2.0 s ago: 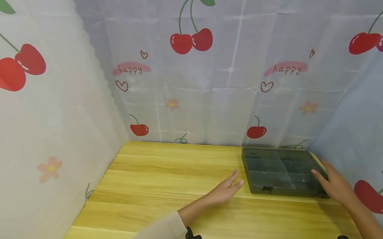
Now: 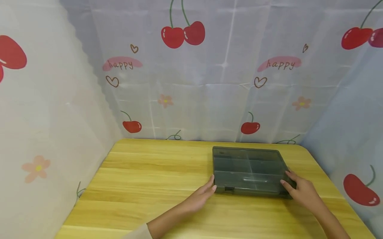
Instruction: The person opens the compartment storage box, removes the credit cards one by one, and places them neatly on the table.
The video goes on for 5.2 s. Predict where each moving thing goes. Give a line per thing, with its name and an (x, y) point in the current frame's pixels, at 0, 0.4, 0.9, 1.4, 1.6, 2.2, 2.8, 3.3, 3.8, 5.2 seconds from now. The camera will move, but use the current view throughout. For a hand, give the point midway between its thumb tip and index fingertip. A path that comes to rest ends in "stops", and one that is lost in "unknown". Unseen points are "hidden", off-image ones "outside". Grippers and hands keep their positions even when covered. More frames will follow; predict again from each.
translucent gray compartment storage box: (251, 171) (239, 172) (226, 172) (215, 171) (211, 171) stops
left hand: (216, 180) (203, 180) (189, 180) (176, 179) (173, 178) (171, 177) (171, 162) (175, 157) stops
right hand: (284, 176) (273, 178) (260, 179) (247, 178) (244, 178) (242, 177) (242, 177) (241, 182) (238, 185) (237, 191)

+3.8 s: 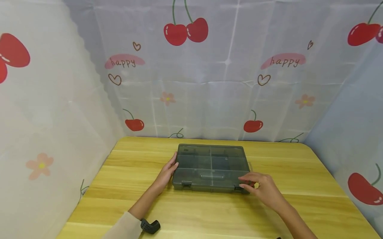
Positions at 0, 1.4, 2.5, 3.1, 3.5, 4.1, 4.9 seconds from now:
right hand: (241, 183) (240, 190) (240, 197) (239, 194) (237, 189) (211, 185) (191, 186)

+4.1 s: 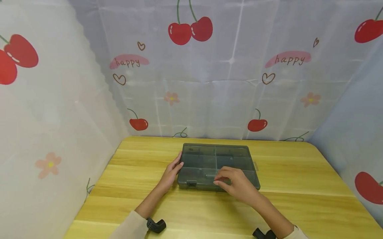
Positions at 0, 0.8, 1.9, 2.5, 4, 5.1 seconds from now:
right hand: (216, 184) (196, 185) (195, 186) (195, 185) (207, 185) (263, 181)

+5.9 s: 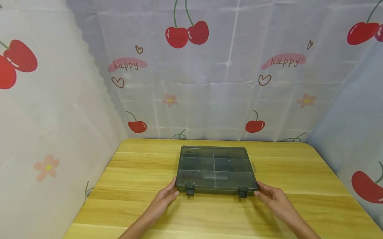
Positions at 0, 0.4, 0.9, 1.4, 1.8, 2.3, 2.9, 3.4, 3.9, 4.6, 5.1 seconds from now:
left hand: (179, 183) (178, 180) (175, 170) (177, 166) (177, 164) (176, 158) (176, 148) (176, 140) (178, 141) (180, 143) (182, 144)
right hand: (256, 186) (257, 185) (259, 175) (260, 169) (261, 168) (262, 159) (263, 148) (261, 142) (256, 141) (251, 141) (250, 142)

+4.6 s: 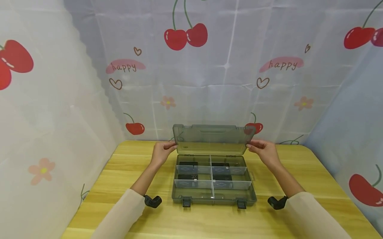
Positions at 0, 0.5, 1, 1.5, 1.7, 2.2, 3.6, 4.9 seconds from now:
translucent gray compartment storage box: (212, 177) (212, 177) (211, 179) (211, 182) (210, 184) (209, 187) stops
left hand: (178, 145) (180, 146) (179, 146) (178, 147) (177, 148) (177, 150) (177, 152) (177, 158)
right hand: (250, 143) (248, 144) (247, 143) (246, 144) (245, 145) (244, 147) (242, 151) (241, 158)

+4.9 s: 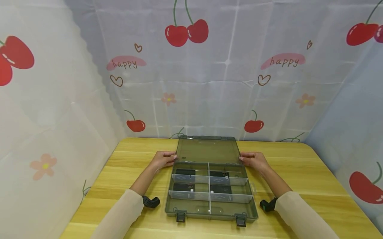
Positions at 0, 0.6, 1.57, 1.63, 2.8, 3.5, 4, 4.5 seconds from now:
left hand: (177, 155) (173, 155) (171, 168) (171, 169) (173, 174) stops
right hand: (241, 155) (242, 155) (242, 155) (242, 155) (248, 154) (243, 158) (239, 164) (234, 164)

